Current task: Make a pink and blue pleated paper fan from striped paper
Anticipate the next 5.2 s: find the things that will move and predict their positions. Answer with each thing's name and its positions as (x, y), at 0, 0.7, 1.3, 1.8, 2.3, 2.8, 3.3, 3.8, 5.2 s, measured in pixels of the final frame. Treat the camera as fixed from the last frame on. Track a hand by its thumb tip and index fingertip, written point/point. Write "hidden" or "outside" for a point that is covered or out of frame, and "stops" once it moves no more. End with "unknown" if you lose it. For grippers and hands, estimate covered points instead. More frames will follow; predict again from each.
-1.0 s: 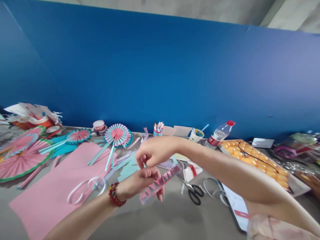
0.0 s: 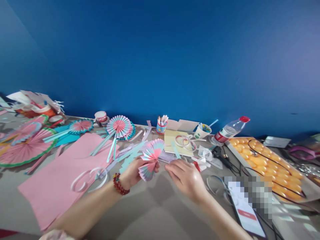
pink and blue pleated paper fan: (153, 160) (155, 161) (155, 162) (154, 171) (152, 179) (154, 178) (156, 168) stops
right hand: (171, 169)/(166, 171) (170, 169)/(166, 174) (170, 168)/(168, 174) (155, 183)/(160, 184) (152, 170)/(153, 174) (163, 168)/(163, 175) (168, 173)/(165, 168) (159, 176)/(159, 177) (169, 171)/(170, 176)

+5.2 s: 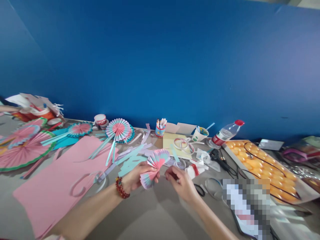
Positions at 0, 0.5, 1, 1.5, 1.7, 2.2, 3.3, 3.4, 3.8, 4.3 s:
pink and blue pleated paper fan: (155, 169) (157, 170) (158, 177) (160, 184) (160, 181) (159, 178) (154, 169) (154, 168) (155, 172) (163, 186)
white card wound with red thread: (194, 170) (194, 170) (194, 170) (194, 170) (194, 170) (194, 170) (194, 170) (192, 175) (190, 176) (190, 176)
right hand: (168, 174)/(169, 179) (163, 183)/(161, 183) (156, 184)/(154, 189) (161, 171)/(160, 173) (160, 171)/(161, 172) (162, 173)/(161, 175) (176, 180)/(179, 188) (174, 180)/(177, 187) (171, 178)/(173, 184) (170, 176)/(165, 172)

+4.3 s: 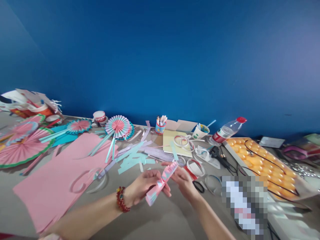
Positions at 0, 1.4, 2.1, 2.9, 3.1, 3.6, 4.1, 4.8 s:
pink and blue pleated paper fan: (162, 183) (163, 188) (160, 175) (159, 174) (162, 178) (164, 187) (162, 181) (157, 169)
left hand: (164, 179)/(166, 183) (167, 189)/(168, 191) (164, 174)/(164, 176) (163, 173)/(162, 176) (164, 178)/(167, 183) (167, 189)/(169, 198) (166, 181)/(166, 185) (159, 168)/(161, 170)
right hand: (170, 173)/(165, 169) (168, 179)/(165, 183) (170, 177)/(169, 182) (169, 174)/(170, 179) (166, 173)/(166, 178) (161, 175)/(161, 176) (162, 171)/(162, 173) (166, 170)/(167, 176)

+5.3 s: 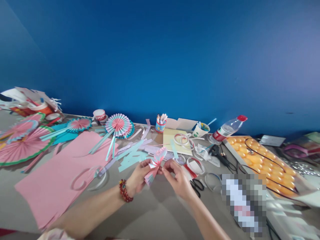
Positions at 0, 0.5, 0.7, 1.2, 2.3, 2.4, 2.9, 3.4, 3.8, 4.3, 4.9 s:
pink and blue pleated paper fan: (157, 166) (155, 163) (155, 163) (155, 165) (165, 190) (165, 188) (159, 168) (154, 162) (154, 162) (153, 162) (161, 195)
left hand: (159, 165)/(159, 164) (157, 163)/(159, 163) (157, 163)/(159, 162) (158, 165)/(158, 167) (156, 181)/(159, 187) (155, 179)/(156, 183) (157, 166)/(155, 171) (157, 164)/(154, 170) (159, 164)/(155, 169) (157, 165)/(156, 168) (160, 193)/(160, 196)
right hand: (164, 168)/(165, 173) (164, 174)/(161, 165) (162, 174)/(160, 166) (160, 174)/(159, 169) (163, 166)/(165, 173) (162, 169)/(162, 176) (166, 189)/(162, 192) (173, 183)/(172, 189) (172, 184)/(171, 192) (176, 179)/(176, 187) (163, 175)/(165, 180)

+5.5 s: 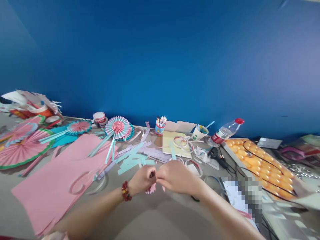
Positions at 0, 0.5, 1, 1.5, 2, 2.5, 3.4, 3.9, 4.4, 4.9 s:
pink and blue pleated paper fan: (153, 189) (152, 165) (151, 165) (149, 167) (150, 174) (149, 174) (147, 178) (151, 177) (149, 183) (149, 186)
left hand: (159, 178)/(157, 182) (153, 164)/(150, 167) (153, 165)/(153, 171) (151, 168)/(153, 173) (152, 174)/(155, 180) (152, 174)/(153, 179) (152, 178)/(151, 184) unknown
right hand: (163, 177)/(164, 185) (167, 181)/(165, 187) (170, 179)/(168, 185) (161, 185)/(159, 173) (158, 177)/(156, 174) (158, 178)/(155, 174) (157, 178)/(155, 182) (160, 178)/(157, 181) (157, 192)/(153, 193) (157, 187)/(152, 187)

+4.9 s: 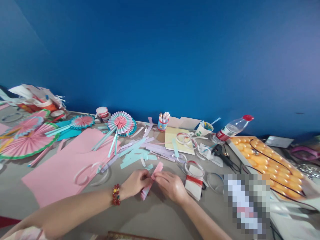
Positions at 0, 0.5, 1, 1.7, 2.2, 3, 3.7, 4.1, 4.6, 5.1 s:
pink and blue pleated paper fan: (151, 181) (153, 182) (153, 184) (152, 185) (153, 185) (151, 183) (153, 185) stops
left hand: (154, 179)/(151, 183) (150, 184)/(152, 181) (153, 184)/(152, 185) (152, 180)/(153, 183) (152, 181)/(153, 185) (152, 178)/(152, 182) (151, 181)/(154, 185) (152, 181)/(155, 185) (153, 185)/(155, 188) (153, 187)/(155, 189)
right hand: (159, 181)/(154, 182) (158, 183)/(155, 185) (156, 182)/(157, 186) (160, 181)/(157, 183) (163, 178)/(158, 178) (158, 194)/(151, 184) (156, 193)/(152, 192) (157, 194)/(151, 192) (162, 191)/(154, 188) (161, 190)/(160, 191)

